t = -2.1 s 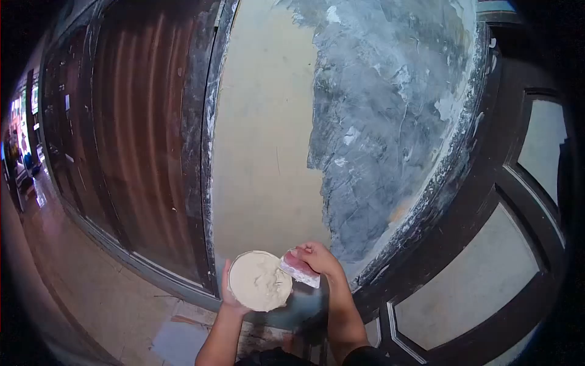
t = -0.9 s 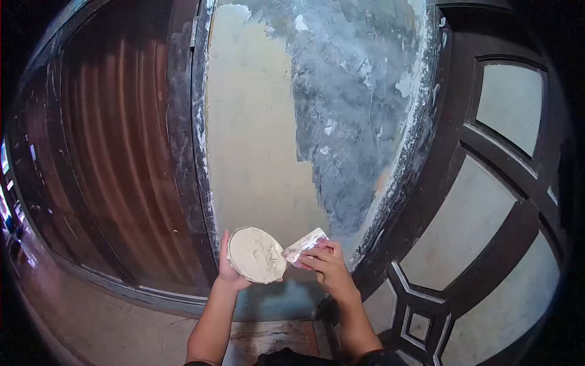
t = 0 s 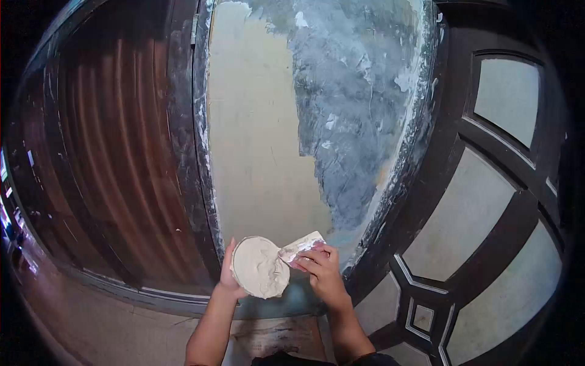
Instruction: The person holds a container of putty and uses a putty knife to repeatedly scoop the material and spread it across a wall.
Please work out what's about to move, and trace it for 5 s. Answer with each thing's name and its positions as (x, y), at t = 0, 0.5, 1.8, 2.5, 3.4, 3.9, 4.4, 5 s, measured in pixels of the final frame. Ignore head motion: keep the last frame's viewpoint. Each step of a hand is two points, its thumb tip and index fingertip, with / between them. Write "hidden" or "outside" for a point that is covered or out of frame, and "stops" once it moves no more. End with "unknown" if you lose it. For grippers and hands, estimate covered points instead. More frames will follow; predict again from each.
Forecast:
round container of cream putty: (261, 267) (276, 269) (258, 267) (256, 267) (256, 267) (251, 270) stops
red putty knife: (302, 250) (308, 241) (337, 187) (336, 182) (338, 182) (334, 195) (334, 175) (341, 171)
left hand: (231, 238)/(269, 242) (250, 241)/(284, 243) (223, 260)/(252, 248) (222, 261)/(252, 247) (221, 260)/(251, 246) (217, 263)/(245, 249) stops
right hand: (312, 268)/(297, 261) (315, 257)/(304, 252) (331, 188)/(341, 178) (331, 183)/(340, 175) (334, 180)/(344, 172) (328, 193)/(336, 182) (325, 182)/(334, 172) (335, 168)/(348, 156)

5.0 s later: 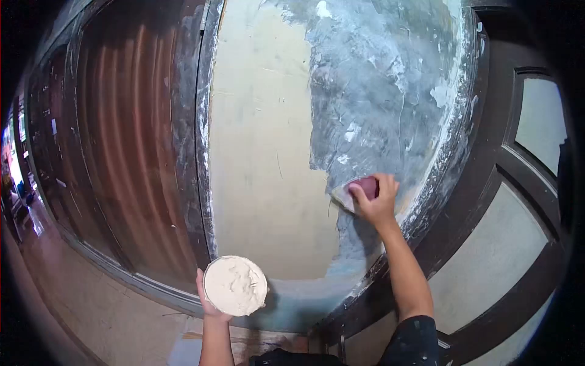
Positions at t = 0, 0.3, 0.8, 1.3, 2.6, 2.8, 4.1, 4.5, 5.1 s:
round container of cream putty: (235, 285) (272, 285) (272, 284) (264, 275) (259, 278) (257, 279) (251, 279) (252, 279) (247, 281)
red putty knife: (356, 193) (316, 255) (321, 231) (313, 240) (353, 212) (349, 206) (356, 195) (359, 190) (342, 217)
left hand: (197, 270)/(233, 261) (230, 261)/(271, 254) (230, 259)/(274, 251) (216, 249)/(263, 241) (218, 256)/(265, 251) (216, 257)/(260, 251) (211, 258)/(256, 253) (211, 258)/(253, 251) (205, 259)/(249, 251)
right hand: (350, 188)/(367, 176) (306, 242)/(311, 234) (330, 232)/(333, 221) (326, 267)/(316, 263) (347, 211)/(360, 200) (343, 205)/(356, 196) (349, 191)/(365, 183) (350, 189)/(366, 182) (334, 219)/(347, 207)

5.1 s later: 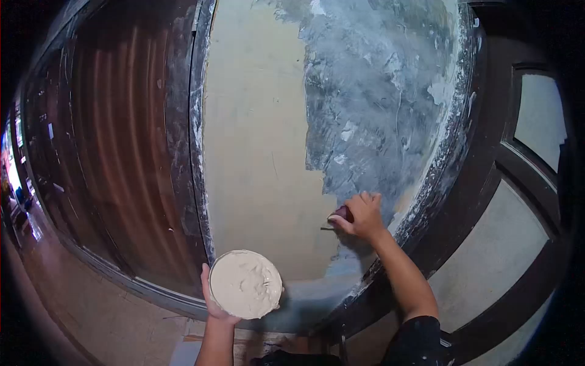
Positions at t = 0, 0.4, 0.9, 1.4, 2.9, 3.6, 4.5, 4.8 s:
round container of cream putty: (245, 285) (252, 283) (281, 294) (252, 282) (257, 299) (269, 310) (254, 307) (251, 309)
red putty knife: (340, 218) (343, 213) (310, 268) (315, 255) (308, 279) (303, 282) (343, 270) (335, 280)
left hand: (202, 263)/(246, 254) (208, 262)/(253, 253) (239, 271)/(279, 263) (211, 260)/(259, 255) (227, 264)/(272, 273) (243, 276)/(284, 282) (219, 288)/(259, 284) (213, 293)/(253, 285)
right hand: (332, 220)/(344, 207) (338, 201)/(348, 196) (295, 254)/(297, 254) (325, 258)/(324, 250) (314, 300)/(298, 293) (310, 301)/(295, 295) (349, 269)/(354, 266) (337, 278)/(339, 278)

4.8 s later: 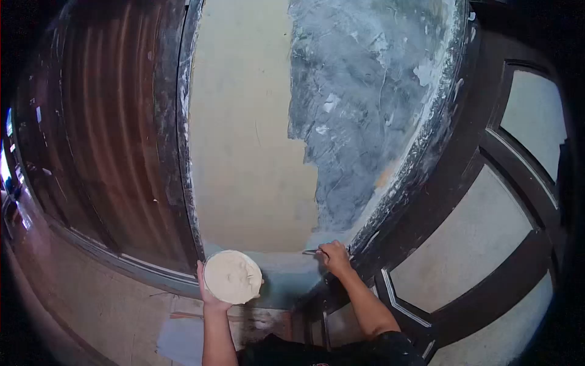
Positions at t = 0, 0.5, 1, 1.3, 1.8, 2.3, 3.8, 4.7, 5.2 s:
round container of cream putty: (232, 277) (224, 282) (220, 285) (216, 286) (216, 285) (215, 285) (208, 280) (221, 283) (216, 280)
red putty knife: (315, 252) (314, 245) (318, 239) (315, 237) (318, 241) (314, 250) (311, 244) (278, 249) (256, 256)
left hand: (196, 262)/(235, 253) (188, 267)/(223, 258) (184, 270)/(217, 262) (180, 268)/(215, 263) (181, 265)/(219, 263) (178, 266)/(219, 262) (174, 262)/(210, 259) (188, 260)/(227, 257) (179, 256)/(225, 254)
right hand: (318, 251)/(320, 250) (316, 248)/(320, 249) (322, 241)/(324, 240) (320, 242)/(319, 241) (323, 243)/(322, 240) (319, 252)/(319, 248) (315, 246)/(316, 244) (282, 245)/(284, 240) (262, 276)/(247, 273)

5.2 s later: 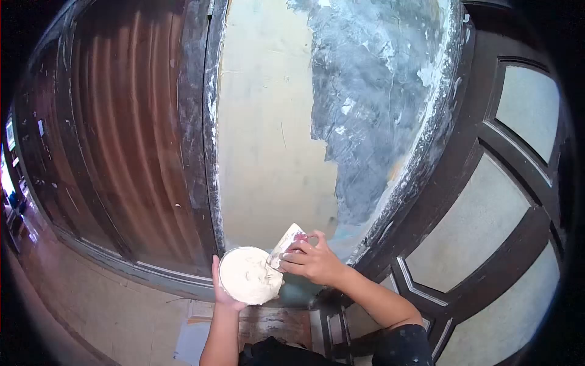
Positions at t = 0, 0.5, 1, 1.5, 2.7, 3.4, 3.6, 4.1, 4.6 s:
round container of cream putty: (250, 275) (250, 276) (256, 278) (247, 286) (247, 297) (249, 292) (251, 289) (288, 276) (295, 275)
red putty knife: (288, 248) (285, 250) (292, 246) (341, 243) (330, 249) (339, 230) (334, 233) (329, 242) (330, 249)
left hand: (212, 255)/(257, 249) (210, 258)/(252, 250) (218, 258)/(258, 251) (208, 275)/(249, 263) (207, 295)/(239, 274) (211, 288)/(247, 269) (213, 284)/(249, 266) (247, 261)/(292, 248) (256, 258)/(296, 248)
right hand: (295, 267)/(281, 265) (288, 269)/(278, 268) (307, 262)/(294, 258) (350, 242)/(346, 239) (337, 250)/(333, 248) (346, 231)/(344, 229) (340, 233)/(338, 230) (339, 254)/(332, 254) (335, 269)/(329, 267)

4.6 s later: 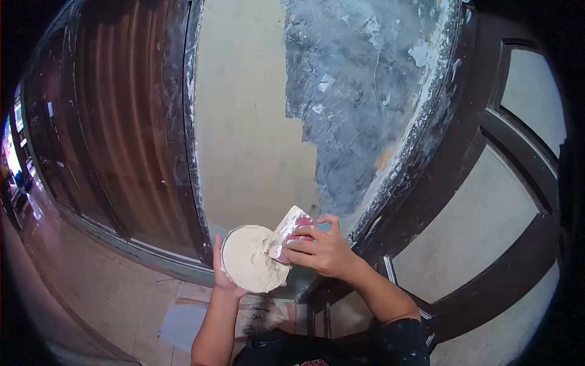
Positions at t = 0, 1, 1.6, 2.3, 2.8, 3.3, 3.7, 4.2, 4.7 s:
round container of cream putty: (256, 259) (245, 264) (242, 266) (240, 269) (240, 270) (234, 269) (236, 268) (236, 269) (242, 267)
red putty knife: (292, 234) (324, 209) (320, 211) (318, 222) (318, 204) (326, 193) (328, 199) (328, 193) (327, 184)
left hand: (216, 235)/(261, 230) (206, 244)/(250, 238) (202, 249)/(245, 242) (203, 251)/(247, 244) (202, 253)/(243, 245) (196, 254)/(240, 245) (197, 251)/(240, 243) (201, 253)/(238, 245) (203, 247)/(250, 241)
right hand: (295, 258)/(288, 255) (329, 208)/(330, 206) (327, 211)/(327, 209) (324, 219)/(323, 217) (324, 206)/(324, 203) (333, 199)/(332, 196) (335, 201)/(335, 198) (333, 202)/(332, 198) (335, 188)/(335, 183)

